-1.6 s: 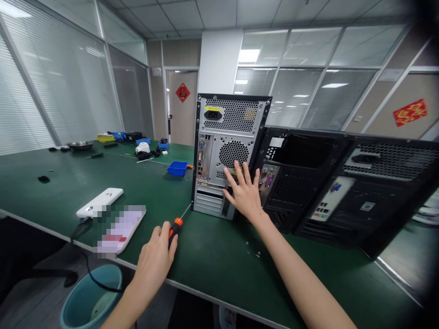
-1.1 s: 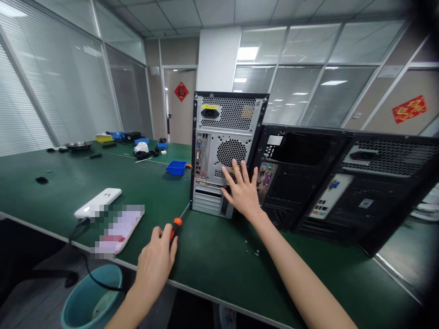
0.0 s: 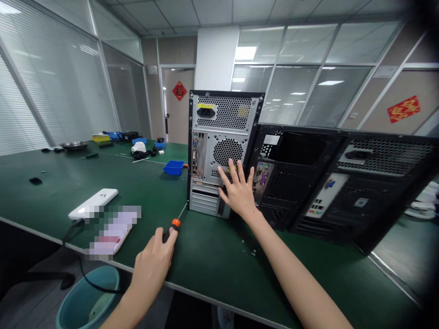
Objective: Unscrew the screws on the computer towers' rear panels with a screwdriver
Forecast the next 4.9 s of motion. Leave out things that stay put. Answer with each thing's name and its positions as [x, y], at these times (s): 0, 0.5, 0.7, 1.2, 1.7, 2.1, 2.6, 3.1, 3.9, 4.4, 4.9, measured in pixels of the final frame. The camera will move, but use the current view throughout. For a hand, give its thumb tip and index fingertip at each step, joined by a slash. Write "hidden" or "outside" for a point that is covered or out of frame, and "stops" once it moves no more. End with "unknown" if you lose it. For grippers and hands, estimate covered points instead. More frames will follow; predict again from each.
left hand: [165, 242]/[171, 232] [156, 243]/[171, 231] [161, 241]/[164, 226] [170, 240]/[165, 232] [169, 239]/[164, 231] [172, 239]/[165, 229] [173, 239]/[168, 227] [173, 241]/[171, 228] [175, 237]/[173, 227] stops

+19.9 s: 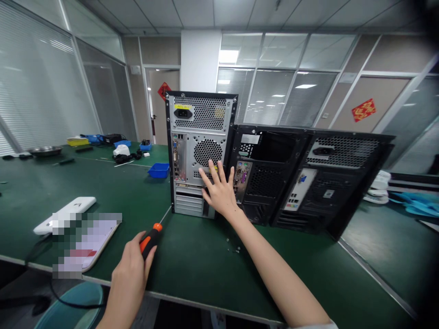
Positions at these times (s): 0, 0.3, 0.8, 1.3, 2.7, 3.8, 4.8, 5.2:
left hand: [154, 247]/[145, 233] [155, 248]/[148, 234] [156, 250]/[150, 235] [156, 251]/[153, 239] [148, 257]/[157, 244] [149, 257]/[162, 242] [152, 256]/[155, 239] [159, 258]/[144, 240]

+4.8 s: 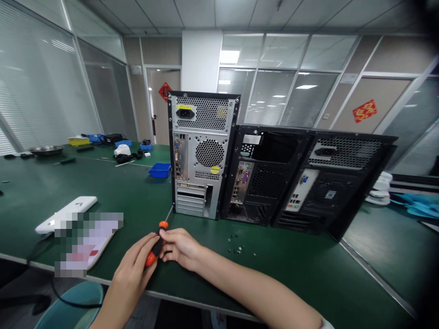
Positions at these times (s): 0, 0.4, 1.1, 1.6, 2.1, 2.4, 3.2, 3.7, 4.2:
left hand: [155, 256]/[158, 238] [162, 258]/[148, 240] [164, 256]/[152, 243] [161, 257]/[155, 242] [159, 258]/[157, 240] [161, 260]/[160, 241] [158, 262]/[161, 243] [154, 261]/[162, 242] [152, 262]/[166, 243]

